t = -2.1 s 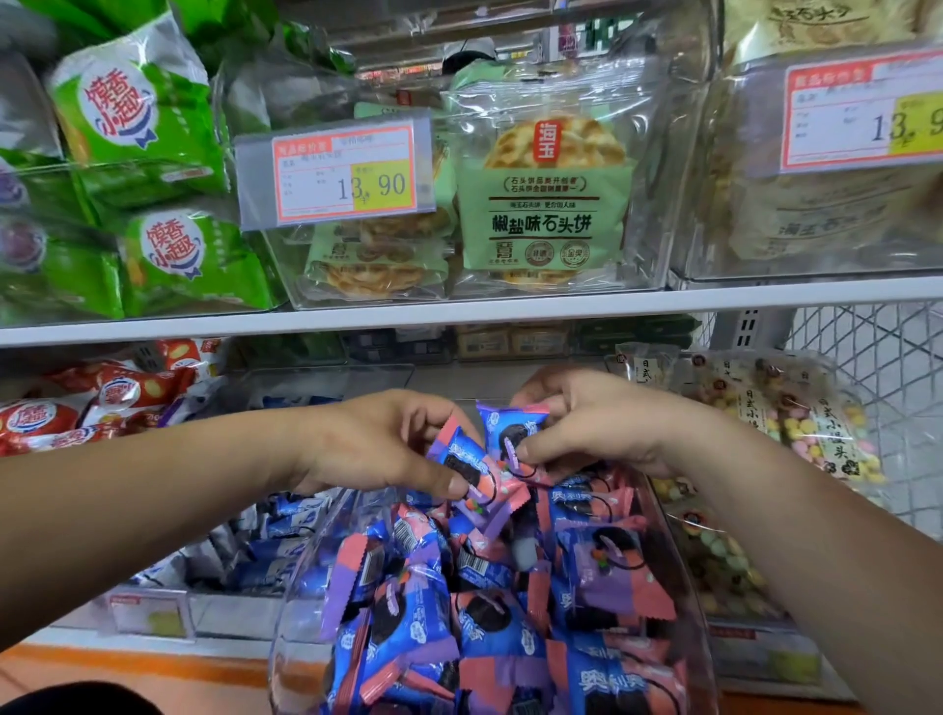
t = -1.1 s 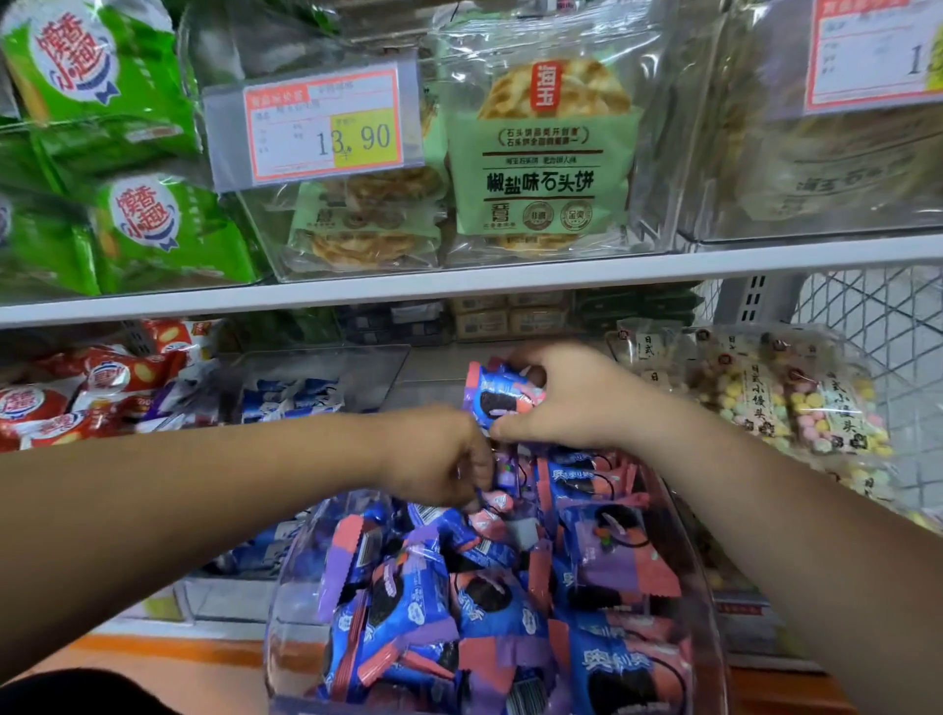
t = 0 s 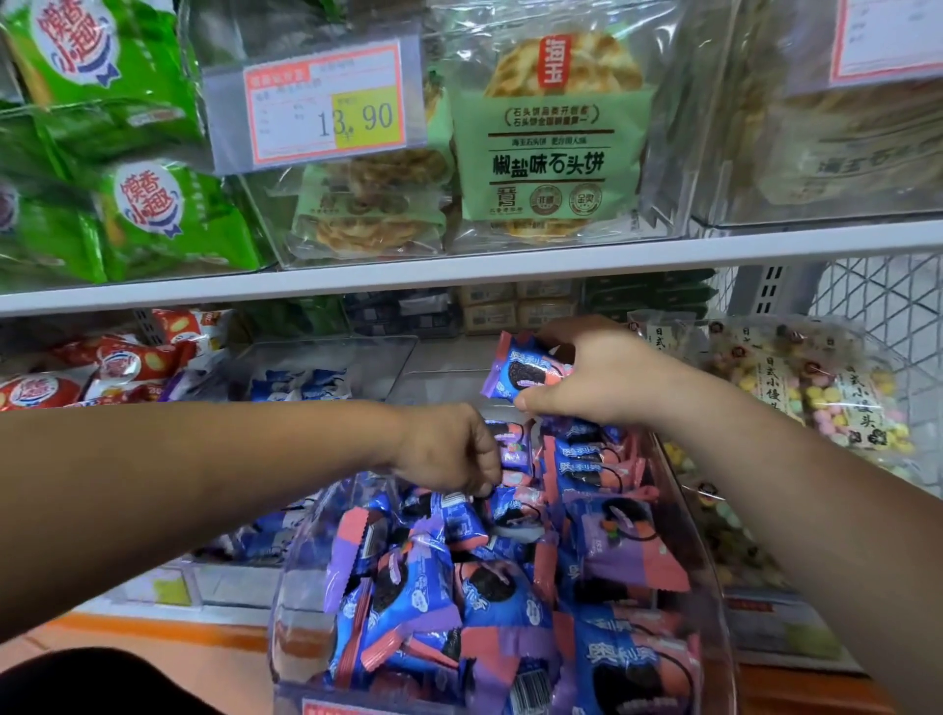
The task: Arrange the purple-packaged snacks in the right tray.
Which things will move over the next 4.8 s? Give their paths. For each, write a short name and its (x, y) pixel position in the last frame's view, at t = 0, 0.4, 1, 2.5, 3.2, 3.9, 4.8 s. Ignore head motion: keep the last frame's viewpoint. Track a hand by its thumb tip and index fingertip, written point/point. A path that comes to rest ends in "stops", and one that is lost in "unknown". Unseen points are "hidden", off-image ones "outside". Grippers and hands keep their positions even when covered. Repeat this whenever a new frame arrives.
blue-purple Oreo packet: (523, 372) (501, 397) (490, 506) (509, 514) hidden hidden hidden
blue-purple Oreo packet: hidden hidden hidden (442, 450) (436, 404) (420, 410) hidden
blue-purple Oreo packet: hidden hidden hidden hidden (496, 446) (506, 416) (529, 401)
left hand: (483, 490)/(490, 487) (417, 490)/(435, 500) (423, 477)/(440, 476) (429, 454)/(450, 432) (433, 406)/(436, 390) (423, 417)/(403, 412) (489, 456)/(484, 458)
right hand: (513, 399)/(526, 353) (502, 437)/(501, 380) (499, 545)/(495, 479) (503, 493)/(501, 480) (496, 430)/(498, 403) (511, 424)/(516, 395) (526, 403)/(528, 385)

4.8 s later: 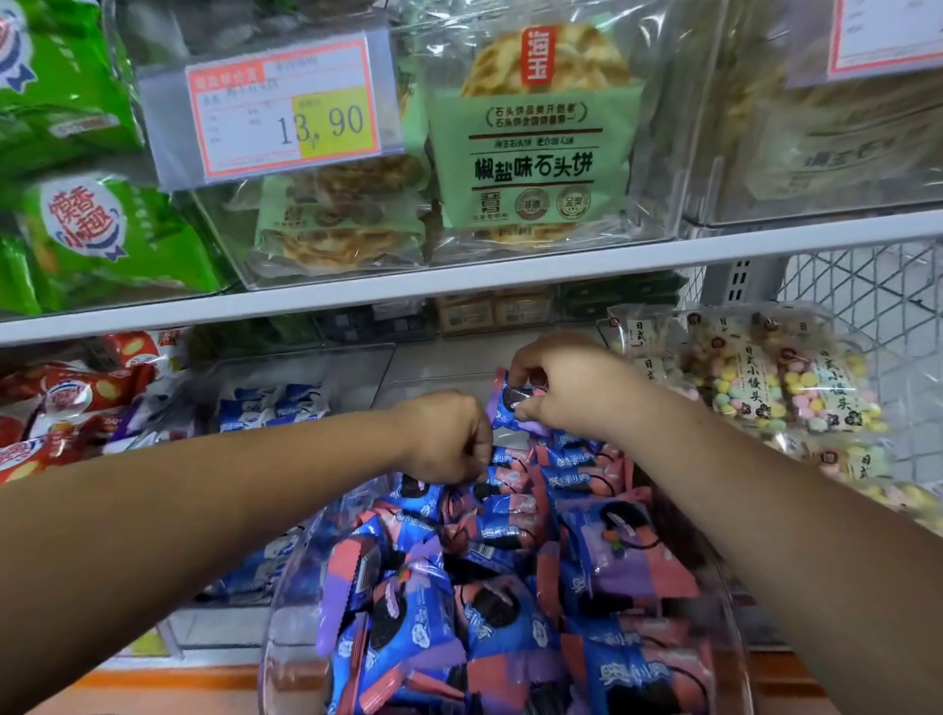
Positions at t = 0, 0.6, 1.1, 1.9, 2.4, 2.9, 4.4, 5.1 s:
blue-purple Oreo packet: (407, 625) (407, 625) (407, 625) (389, 661) (453, 417) hidden hidden hidden
blue-purple Oreo packet: (504, 619) (504, 619) (504, 619) (499, 615) (517, 395) hidden hidden hidden
left hand: (478, 464)/(473, 467) (501, 475)/(501, 476) (425, 507)/(441, 492) (456, 640)/(425, 592) (456, 376)/(428, 385) (420, 680)/(466, 564) (482, 637)/(498, 555) (461, 484)/(474, 488)
right hand: (513, 407)/(514, 388) (513, 415)/(515, 392) (504, 416)/(509, 389) outside/(482, 601) (497, 443)/(515, 392) (501, 587)/(496, 507) (498, 549)/(501, 525) (495, 520)/(499, 477)

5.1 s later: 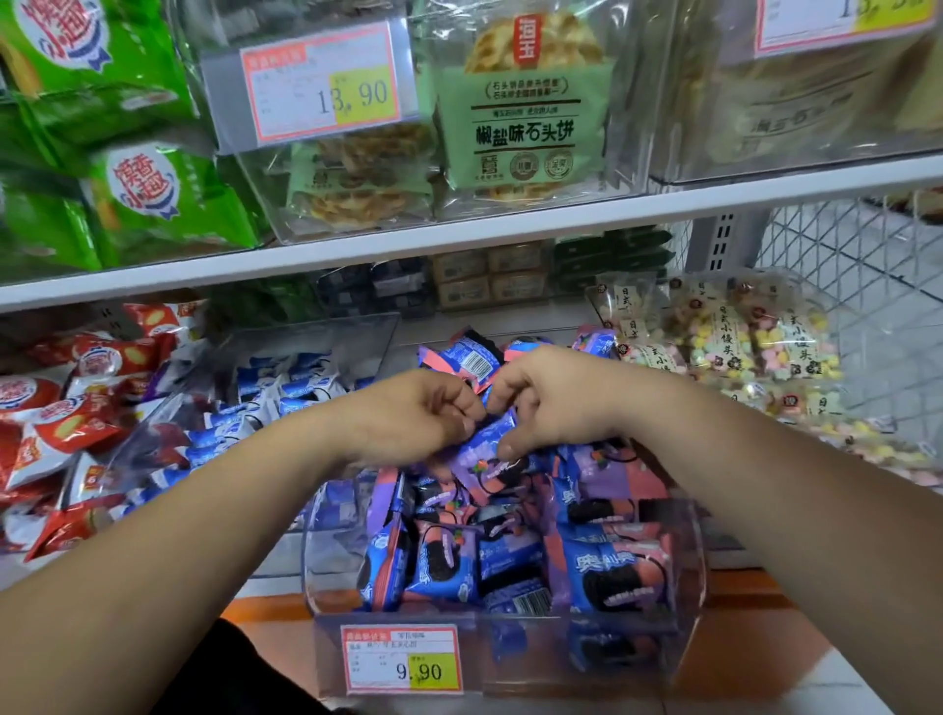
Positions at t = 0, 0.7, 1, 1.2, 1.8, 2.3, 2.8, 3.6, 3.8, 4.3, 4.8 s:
blue-purple Oreo packet: (489, 451) (498, 437) (501, 435) (503, 439) (493, 472) hidden hidden hidden hidden hidden hidden
blue-purple Oreo packet: (501, 519) (510, 527) (504, 544) (485, 513) (456, 502) (478, 477) (484, 456) (494, 503) (509, 517) (501, 518) hidden
blue-purple Oreo packet: (442, 560) (442, 560) (442, 560) (442, 560) (442, 560) (442, 560) (442, 560) (442, 560) (442, 560) (453, 580) (444, 540)
left hand: (464, 427)/(475, 431) (489, 532)/(508, 519) (499, 561)/(518, 512) (466, 542)/(455, 504) (444, 527)/(432, 483) (458, 477)/(464, 467) (453, 466)/(475, 432) (479, 507)/(498, 486) (493, 518)/(501, 496) (447, 552)/(435, 510) (444, 511)/(458, 485)
right hand: (494, 455)/(497, 420) (507, 451)/(514, 427) (508, 448)/(516, 425) (509, 453)/(514, 428) (514, 512)/(519, 467) (512, 477)/(504, 440) (504, 476)/(538, 435) (512, 480)/(524, 468) (500, 487)/(530, 477) (482, 468)/(499, 461) (477, 497)/(484, 466)

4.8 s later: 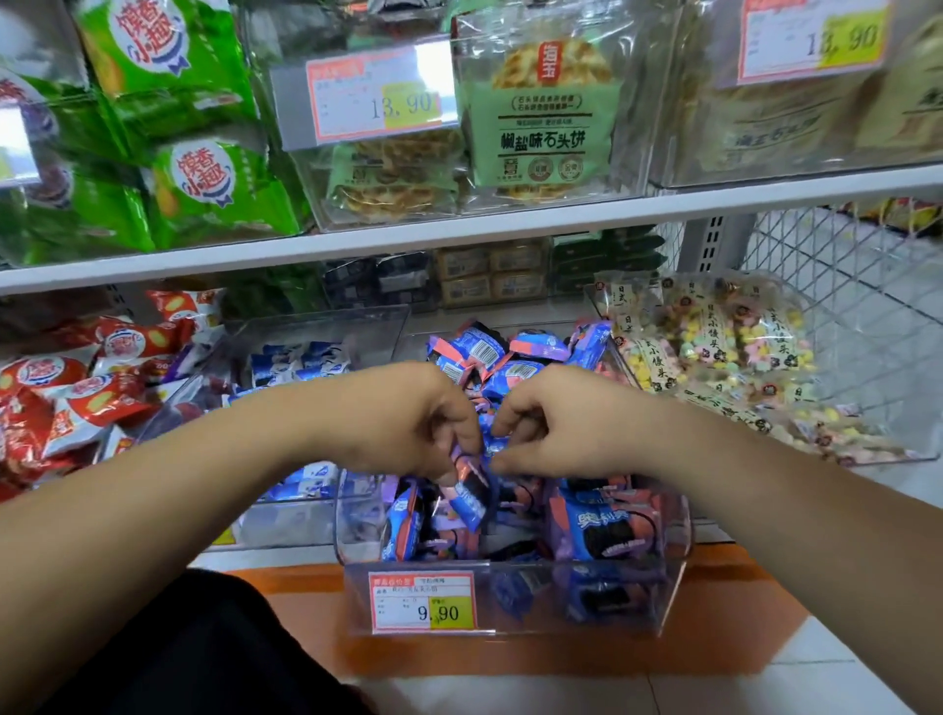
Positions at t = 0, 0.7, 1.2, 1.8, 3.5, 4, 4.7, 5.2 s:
blue-purple Oreo packet: (469, 489) (480, 453) (520, 512) (505, 517) hidden hidden hidden hidden
blue-purple Oreo packet: hidden hidden hidden (464, 442) (520, 444) (520, 462) (539, 439) (539, 445)
left hand: (459, 477)/(472, 455) (470, 484)/(495, 441) (498, 524)/(493, 488) (480, 458)/(467, 442) (532, 546)/(506, 564) (562, 539)/(519, 577) (554, 555)/(538, 515) (520, 547)/(528, 514)
right hand: (490, 465)/(494, 440) (496, 439)/(512, 421) (537, 464)/(535, 463) (479, 467)/(486, 448) (527, 440)/(508, 412) (534, 458)/(509, 435) (544, 447)/(510, 434) (544, 452)/(510, 433)

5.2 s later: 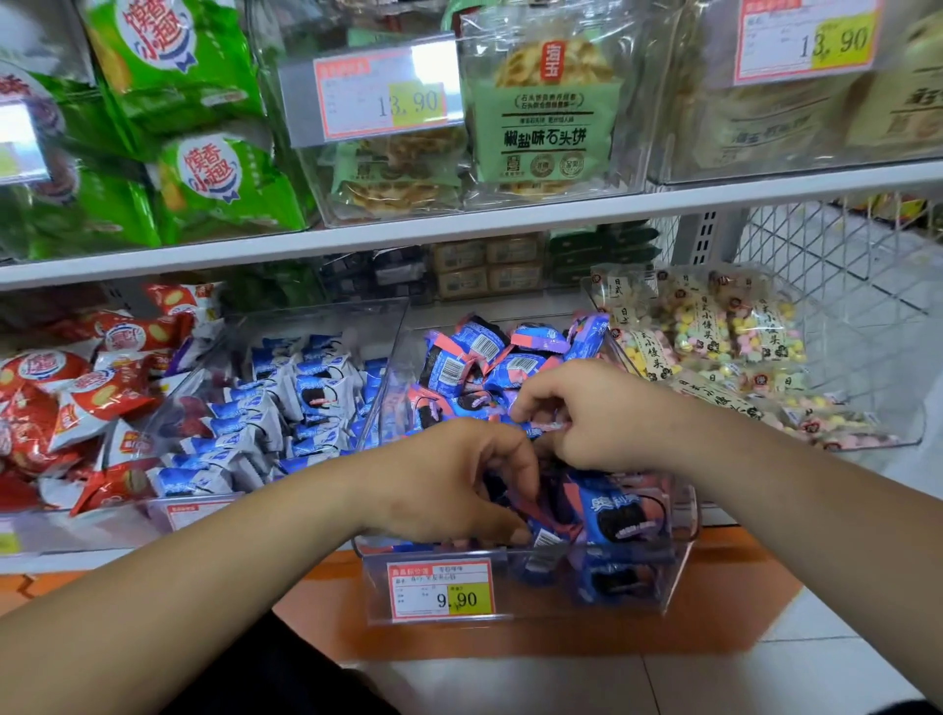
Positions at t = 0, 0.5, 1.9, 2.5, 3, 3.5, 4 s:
blue-purple Oreo packet: (539, 435) (508, 441) (510, 524) hidden hidden hidden hidden
blue-purple Oreo packet: hidden hidden (452, 474) (450, 472) (444, 497) stops
blue-purple Oreo packet: hidden hidden hidden hidden (527, 421) (530, 421) (533, 403)
left hand: (522, 532)/(530, 501) (469, 465)/(451, 470) (443, 467)/(442, 462) (436, 445)/(436, 436) (504, 447)/(483, 486) (468, 468)/(505, 487) (490, 482)/(513, 472)
right hand: (544, 441)/(511, 423) (517, 444)/(503, 418) (518, 526)/(500, 501) (514, 473)/(498, 463) (516, 441)/(528, 406) (522, 433)/(534, 402) (525, 423)/(540, 394)

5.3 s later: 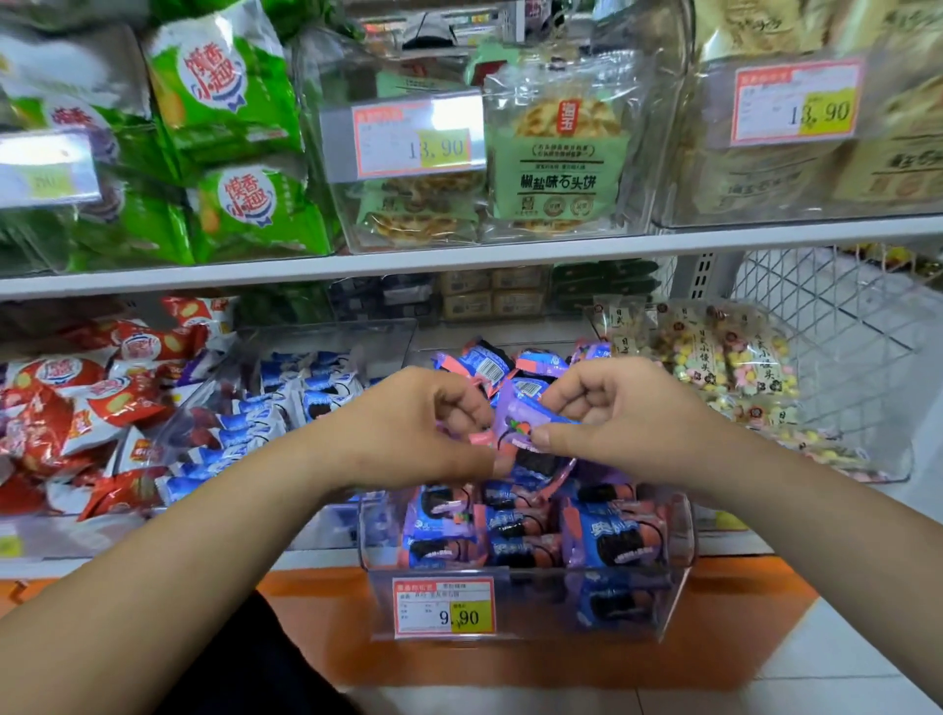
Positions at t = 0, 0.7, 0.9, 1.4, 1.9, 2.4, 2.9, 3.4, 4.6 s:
blue-purple Oreo packet: (519, 463) (518, 529) (547, 559) (510, 558) hidden hidden hidden hidden hidden
blue-purple Oreo packet: hidden hidden hidden hidden hidden (426, 514) (495, 422) (521, 426) hidden
blue-purple Oreo packet: (452, 385) (452, 385) (452, 385) (452, 385) (452, 385) (452, 385) (452, 385) (482, 381) (453, 375)
left hand: (508, 468)/(481, 449) (515, 542)/(507, 513) (519, 551)/(533, 550) (439, 502)/(453, 491) (426, 491)/(442, 482) (417, 461)/(438, 459) (424, 411)/(444, 397) (455, 410)/(450, 384) (438, 370)/(463, 355)
right hand: (531, 441)/(543, 417) (568, 459)/(556, 463) (556, 458)/(544, 463) (532, 516)/(484, 551) (447, 566)/(438, 558) (431, 531)/(443, 497) (501, 421)/(508, 416) (519, 410)/(533, 412) (482, 358)/(465, 360)

